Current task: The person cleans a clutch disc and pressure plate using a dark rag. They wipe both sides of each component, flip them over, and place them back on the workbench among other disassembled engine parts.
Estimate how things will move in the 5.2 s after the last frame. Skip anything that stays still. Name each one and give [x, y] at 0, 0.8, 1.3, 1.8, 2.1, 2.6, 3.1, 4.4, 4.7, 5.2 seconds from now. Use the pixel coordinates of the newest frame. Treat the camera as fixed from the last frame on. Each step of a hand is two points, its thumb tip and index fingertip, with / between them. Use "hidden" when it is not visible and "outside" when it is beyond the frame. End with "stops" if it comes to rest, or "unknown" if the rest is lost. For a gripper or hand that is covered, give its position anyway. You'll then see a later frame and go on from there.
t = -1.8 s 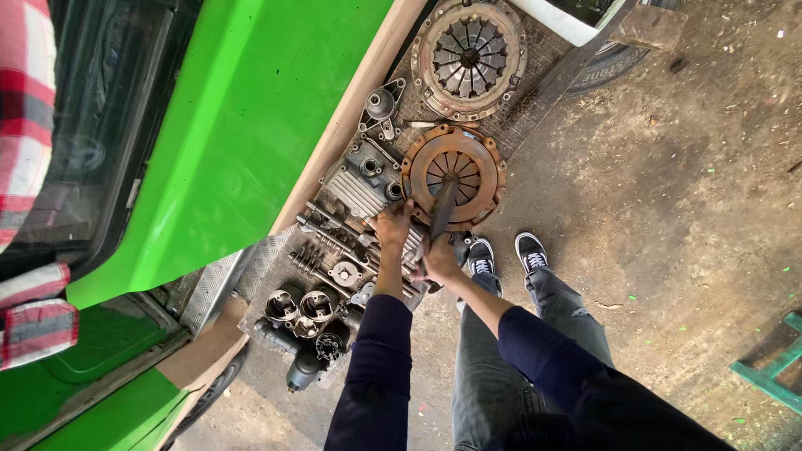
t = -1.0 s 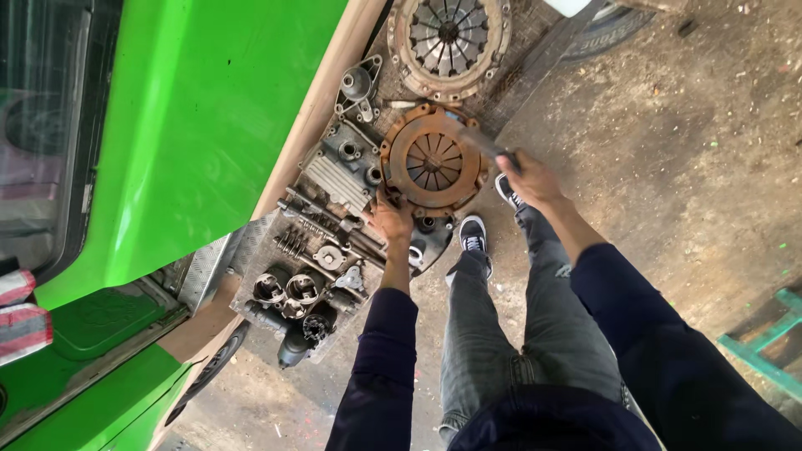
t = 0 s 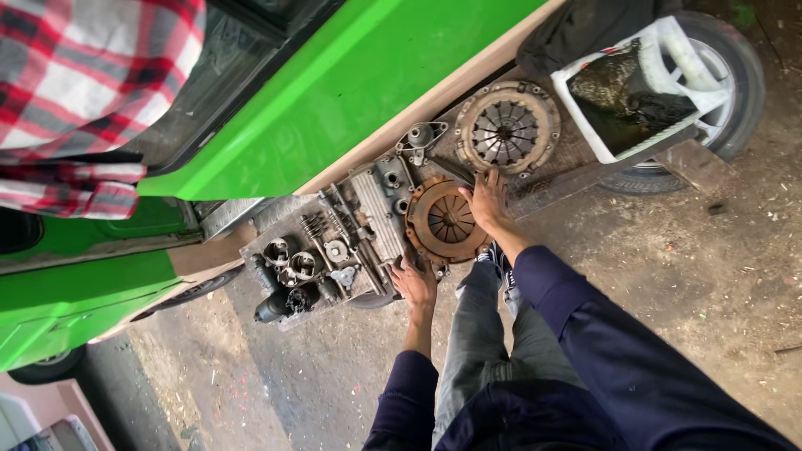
dark rag: [579, 28] [579, 28] [579, 28] [579, 28] [579, 28] [579, 28] [579, 28] [612, 13] [622, 7] outside
left hand: [426, 252]/[402, 243] [482, 246]/[471, 217] [498, 286]/[488, 261] [489, 295]/[482, 277] [487, 289]/[479, 276] [480, 267]/[459, 263] [419, 236]/[408, 209] [425, 234]/[418, 238] [429, 235]/[422, 236] [423, 223]/[409, 225]
right hand: [459, 185]/[479, 172] [597, 235]/[496, 210] [650, 346]/[534, 244] [688, 326]/[543, 242] [659, 376]/[554, 243] [670, 344]/[543, 235] [541, 179]/[545, 158] outside/[663, 5] outside outside

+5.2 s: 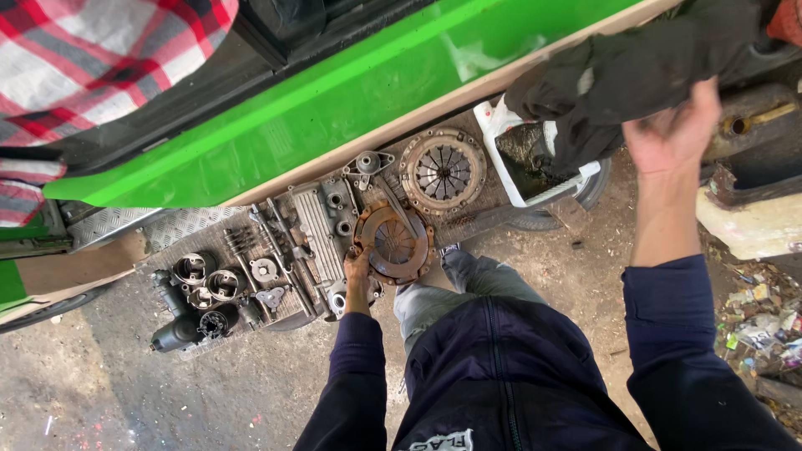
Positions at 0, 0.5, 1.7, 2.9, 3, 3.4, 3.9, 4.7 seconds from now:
rusty clutch pressure plate: [393, 243] [391, 250] [397, 239] [372, 244] stops
dark rag: [633, 78] [528, 144] [464, 159] [449, 184] [444, 184] [421, 192] [410, 197] [403, 195]
left hand: [374, 242]/[357, 245] [352, 235]/[354, 250] [394, 243]/[378, 249] [365, 251]/[348, 259] [364, 250]/[347, 257] [356, 260]/[336, 250] stops
right hand: [704, 61]/[676, 43] [647, 107]/[597, 89] [483, 177]/[487, 169] [423, 239]/[425, 233] [417, 242]/[418, 234] [372, 258]/[373, 258] [356, 258]/[369, 262] [358, 243]/[366, 244]

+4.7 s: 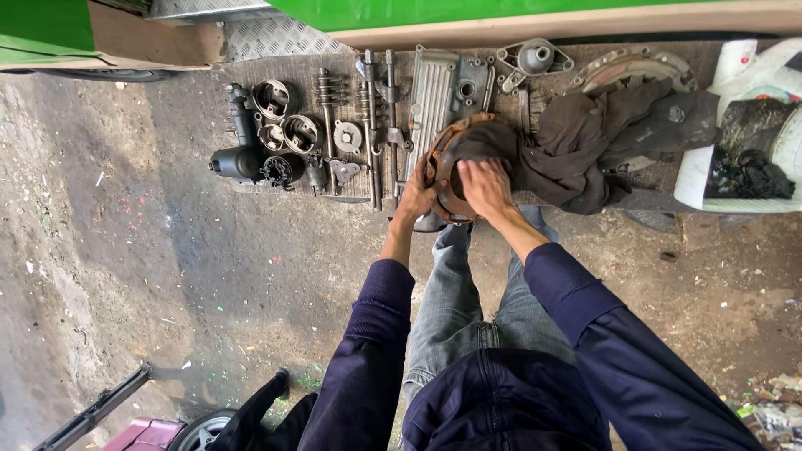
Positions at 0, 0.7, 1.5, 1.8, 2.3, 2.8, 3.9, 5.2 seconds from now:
rusty clutch pressure plate: [470, 168] [477, 170] [474, 168] [476, 169] [479, 170] [478, 171] [477, 171] [488, 167]
right hand: [461, 164]/[467, 168] [493, 169]/[501, 160] [504, 176]/[497, 168] [502, 176]/[495, 168] [484, 171]/[514, 144] [477, 153]/[489, 127] [452, 173]/[447, 147] [491, 154]/[491, 131]

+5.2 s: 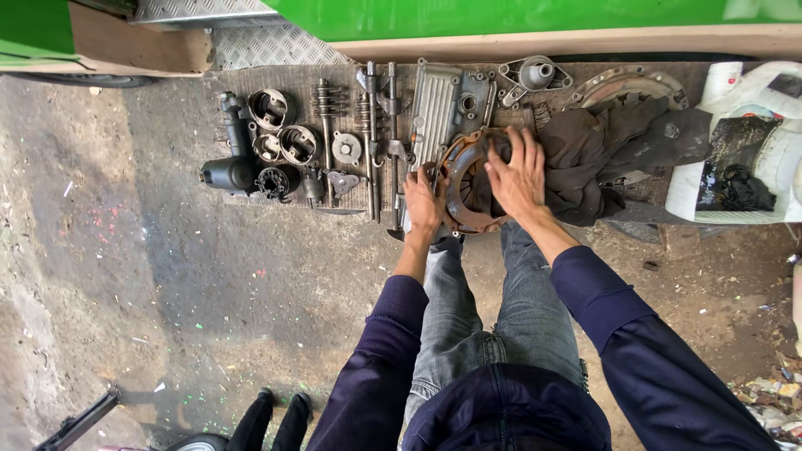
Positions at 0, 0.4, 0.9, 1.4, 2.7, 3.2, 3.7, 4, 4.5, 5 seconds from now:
dark rag: [589, 153] [582, 153] [582, 151] [582, 160] [566, 164] [566, 161] [569, 160] stops
left hand: [445, 181]/[423, 165] [446, 186]/[424, 173] [445, 183]/[432, 173] [440, 184]/[429, 173] [435, 183]/[426, 185] stops
right hand: [489, 166]/[490, 145] [471, 181]/[470, 166] [474, 177]/[474, 153] [474, 179]/[473, 160] [460, 225]/[447, 207] [472, 178]/[470, 160] [460, 168]/[456, 151] [462, 172]/[459, 147] [471, 181]/[467, 171] [469, 183]/[460, 164]

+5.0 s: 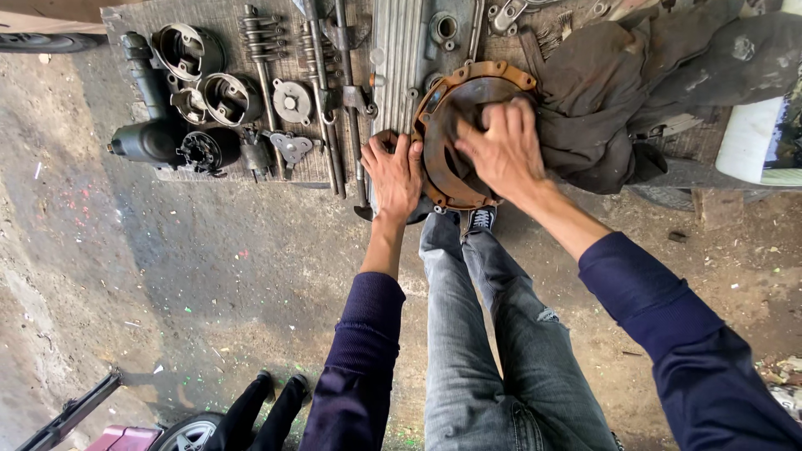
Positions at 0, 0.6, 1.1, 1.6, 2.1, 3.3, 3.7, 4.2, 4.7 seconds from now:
right hand: [462, 142]/[449, 118] [462, 192]/[440, 172] [478, 118]/[500, 109] [462, 133]/[489, 101] [490, 113]/[511, 149] [496, 120]/[512, 145] [495, 117]/[508, 136] [498, 117]/[507, 137] [474, 131]/[477, 91]

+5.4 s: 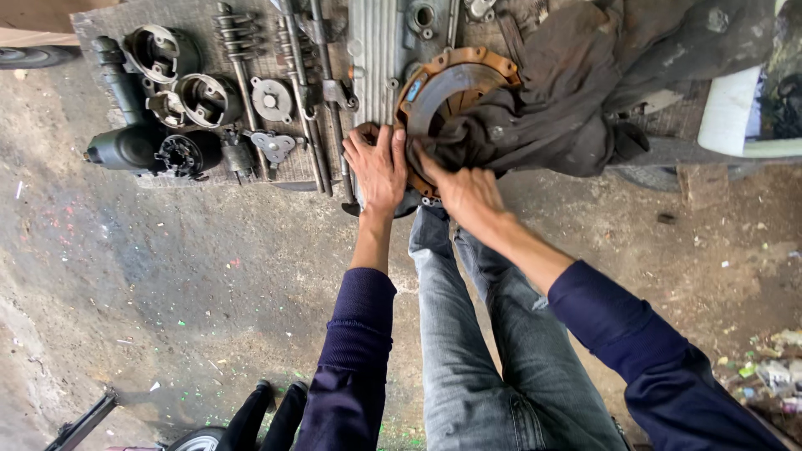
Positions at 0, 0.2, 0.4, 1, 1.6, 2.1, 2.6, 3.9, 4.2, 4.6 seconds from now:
dark rag: [583, 88] [584, 91] [581, 97] [579, 94] [585, 88] [577, 94] [593, 90] [583, 106] stops
right hand: [460, 183]/[431, 145] [495, 219]/[461, 181] [474, 221]/[450, 182] [494, 209]/[480, 188] [514, 189]/[509, 166] [509, 180]/[504, 152] [511, 170]/[512, 151] [503, 200]/[516, 145] stops

